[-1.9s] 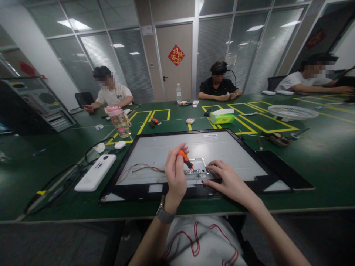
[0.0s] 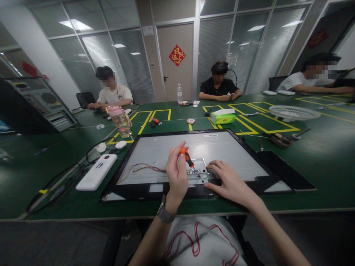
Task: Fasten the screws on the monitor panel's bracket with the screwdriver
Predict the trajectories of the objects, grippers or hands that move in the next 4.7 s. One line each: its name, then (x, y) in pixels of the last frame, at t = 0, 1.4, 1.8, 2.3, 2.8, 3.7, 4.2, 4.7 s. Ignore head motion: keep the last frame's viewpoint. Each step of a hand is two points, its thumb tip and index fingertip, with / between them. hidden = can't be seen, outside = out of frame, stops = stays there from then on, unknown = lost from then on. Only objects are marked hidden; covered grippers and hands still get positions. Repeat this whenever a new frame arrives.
left hand: (181, 154)/(185, 144) (185, 154)/(187, 147) (180, 154)/(185, 145) (184, 154)/(186, 146) (185, 154)/(188, 150) (189, 149)/(190, 147) (185, 149)/(189, 145) (181, 152)/(190, 150)
right hand: (205, 183)/(205, 172) (212, 174)/(205, 171) (215, 175)/(205, 171) (212, 174)/(205, 171) stops

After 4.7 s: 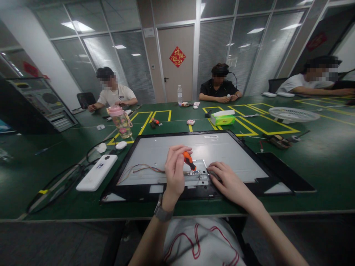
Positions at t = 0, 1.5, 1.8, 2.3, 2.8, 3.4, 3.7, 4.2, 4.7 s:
left hand: (181, 153)/(191, 151) (187, 155)/(190, 150) (180, 155)/(186, 145) (183, 155)/(187, 147) (184, 156)/(187, 151) (188, 156)/(189, 154) (183, 157)/(191, 152) (183, 155)/(188, 149) (185, 155)/(186, 146)

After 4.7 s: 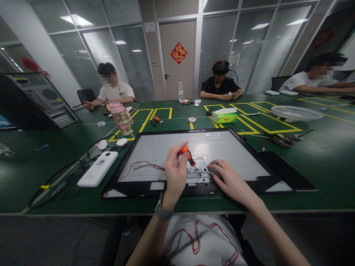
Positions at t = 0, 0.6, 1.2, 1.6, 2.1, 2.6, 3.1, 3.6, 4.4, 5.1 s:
left hand: (187, 152)/(188, 144) (188, 154)/(190, 147) (191, 154)/(192, 148) (192, 154)/(192, 145) (186, 153)/(190, 147) (193, 158)/(197, 151) (190, 154)/(194, 147) (187, 153)/(192, 146) (193, 157)/(195, 148) (182, 154)/(189, 147)

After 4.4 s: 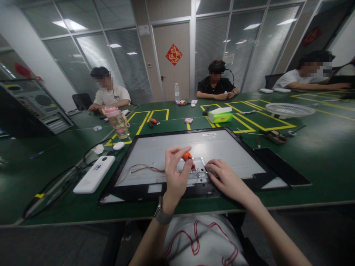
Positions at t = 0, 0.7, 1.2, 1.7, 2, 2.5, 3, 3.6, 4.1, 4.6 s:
orange and black screwdriver: (191, 163) (185, 162) (186, 162) (185, 162) (186, 160) (188, 162) (187, 162) (186, 159) (197, 173) (194, 172)
left hand: (188, 158)/(190, 149) (178, 155)/(185, 148) (185, 156)/(185, 148) (183, 154)/(183, 148) (179, 157)/(185, 145) (185, 156)/(187, 148) (184, 155)/(185, 148) (180, 154)/(183, 144) (199, 162)/(203, 163) (192, 158)/(191, 164)

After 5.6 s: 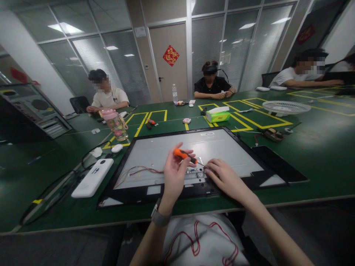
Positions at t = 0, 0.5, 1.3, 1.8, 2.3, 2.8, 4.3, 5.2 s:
orange and black screwdriver: (188, 157) (190, 160) (191, 160) (191, 161) (189, 161) (191, 161) (198, 164) (181, 161)
left hand: (189, 158)/(183, 147) (192, 165)/(186, 156) (194, 165)/(189, 155) (193, 165)/(189, 155) (192, 165)/(186, 156) (194, 166)/(189, 156) (195, 164)/(196, 155) (177, 161)/(171, 153)
right hand: (207, 169)/(204, 172) (206, 170)/(202, 171) (206, 171)/(202, 171) (206, 178)/(199, 178) (204, 179)/(197, 178) (204, 179)/(197, 178) (208, 170)/(206, 174) (209, 176)/(202, 178)

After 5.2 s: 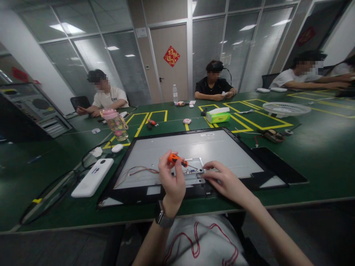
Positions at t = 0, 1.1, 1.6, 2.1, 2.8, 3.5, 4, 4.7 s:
orange and black screwdriver: (181, 161) (182, 162) (186, 163) (186, 163) (186, 159) (195, 158) (191, 158) (188, 159)
left hand: (177, 162)/(171, 153) (178, 162)/(172, 153) (185, 163)/(181, 153) (185, 163)/(182, 152) (184, 157)/(184, 147) (193, 149)/(200, 146) (187, 151)/(193, 144) (182, 150)/(191, 145)

